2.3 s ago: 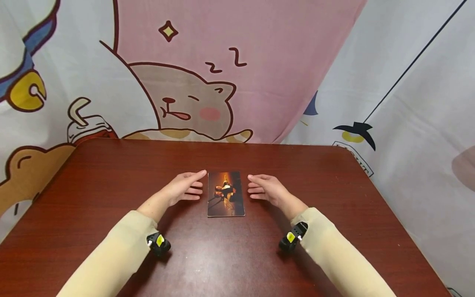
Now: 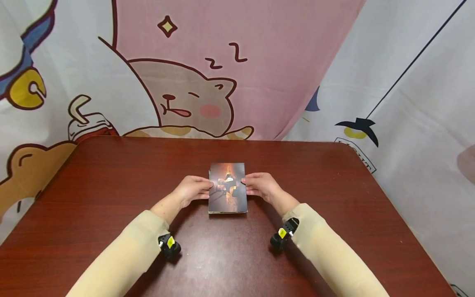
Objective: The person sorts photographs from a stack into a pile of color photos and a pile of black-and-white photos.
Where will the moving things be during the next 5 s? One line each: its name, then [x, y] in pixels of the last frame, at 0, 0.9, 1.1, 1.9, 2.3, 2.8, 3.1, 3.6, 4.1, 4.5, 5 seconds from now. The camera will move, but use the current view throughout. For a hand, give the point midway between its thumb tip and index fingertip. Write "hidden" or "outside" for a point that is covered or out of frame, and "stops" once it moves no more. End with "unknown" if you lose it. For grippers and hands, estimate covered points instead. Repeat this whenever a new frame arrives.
orange sunset color photo: [228, 186] [237, 181] [241, 179] [258, 179] [265, 182] [268, 185] [270, 186] [270, 188] stops
left hand: [217, 185] [226, 179] [230, 178] [248, 175] [254, 178] [258, 180] [259, 180] [260, 182] [253, 176] [237, 172] [216, 172]
right hand: [247, 182] [256, 179] [260, 177] [276, 177] [283, 178] [287, 182] [288, 183] [288, 182] [288, 179] [280, 178] [266, 178]

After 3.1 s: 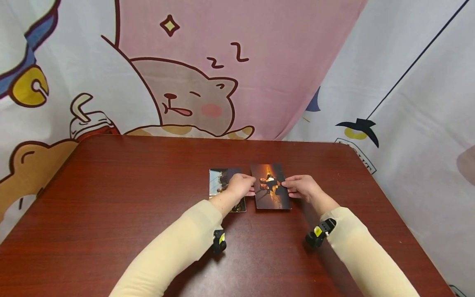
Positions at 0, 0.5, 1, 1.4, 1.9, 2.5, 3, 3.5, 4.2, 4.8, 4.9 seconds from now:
left hand: [260, 179] [260, 182] [253, 175] [238, 171] [217, 172] [210, 179] [215, 182] [213, 183] [214, 182] [216, 180] [217, 180]
right hand: [288, 183] [289, 181] [288, 179] [281, 177] [267, 177] [251, 179] [248, 182] [247, 183] [248, 182] stops

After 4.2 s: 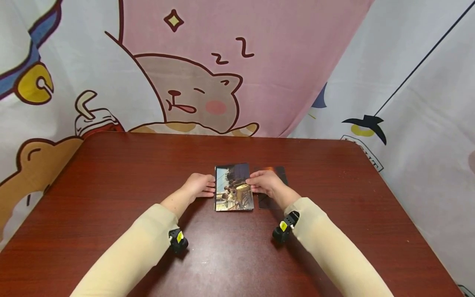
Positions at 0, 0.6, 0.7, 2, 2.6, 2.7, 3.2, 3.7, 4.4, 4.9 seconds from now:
outdoor scene color photo: [234, 186] [236, 185] [236, 184] [239, 179] [250, 178] [253, 178] [265, 179] [272, 182] [276, 185] [275, 188]
left hand: [218, 180] [221, 178] [222, 178] [228, 173] [239, 171] [242, 171] [253, 171] [261, 176] stops
right hand: [253, 180] [254, 177] [253, 177] [257, 171] [270, 171] [273, 171] [283, 173] [291, 176] [293, 179] [295, 180]

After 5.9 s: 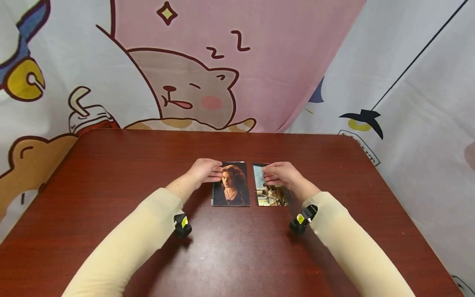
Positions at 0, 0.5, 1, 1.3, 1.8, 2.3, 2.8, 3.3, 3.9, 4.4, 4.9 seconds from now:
color portrait photo of a woman: [230, 183] [230, 183] [231, 184] [232, 182] [231, 181] [230, 178] [230, 176] [235, 174] [245, 173] [256, 173] [265, 173]
left hand: [226, 164] [214, 171] [217, 176] [217, 176] [217, 175] [221, 171] [221, 170] [226, 168] [235, 166] [245, 167] [253, 168]
right hand: [269, 170] [256, 173] [252, 175] [249, 176] [250, 175] [249, 173] [249, 169] [254, 167] [264, 166] [274, 167] [282, 167]

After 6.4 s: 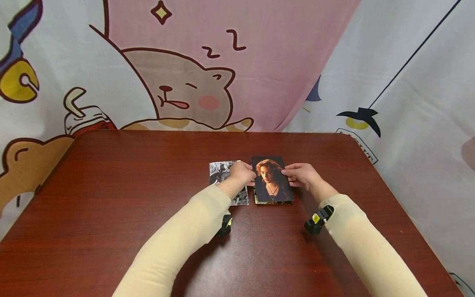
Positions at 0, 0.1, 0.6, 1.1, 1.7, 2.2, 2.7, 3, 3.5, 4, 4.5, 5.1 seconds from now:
left hand: [259, 172] [259, 172] [260, 171] [253, 168] [218, 166] [213, 175] [217, 178] [223, 178] [219, 175] [218, 175] [219, 175] [224, 170]
right hand: [289, 171] [289, 171] [289, 172] [289, 169] [268, 167] [251, 173] [248, 176] [243, 176] [246, 174] [248, 174] [250, 171] [249, 168]

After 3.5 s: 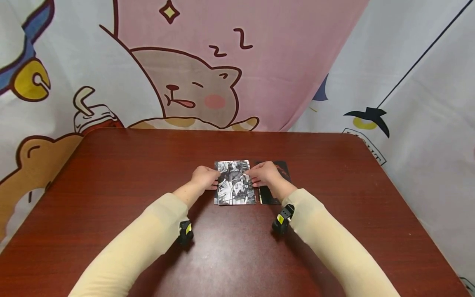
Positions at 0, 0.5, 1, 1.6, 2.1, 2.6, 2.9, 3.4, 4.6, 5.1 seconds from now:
black-and-white photo of people: [235, 181] [235, 182] [239, 178] [237, 175] [231, 174] [218, 172] [212, 173] [204, 174] [188, 179] [186, 181]
left hand: [224, 174] [224, 174] [225, 174] [230, 170] [221, 167] [208, 166] [202, 167] [195, 167] [179, 172] [176, 174]
right hand: [252, 174] [253, 174] [256, 170] [255, 167] [249, 165] [237, 163] [230, 164] [224, 166] [210, 171] [207, 173]

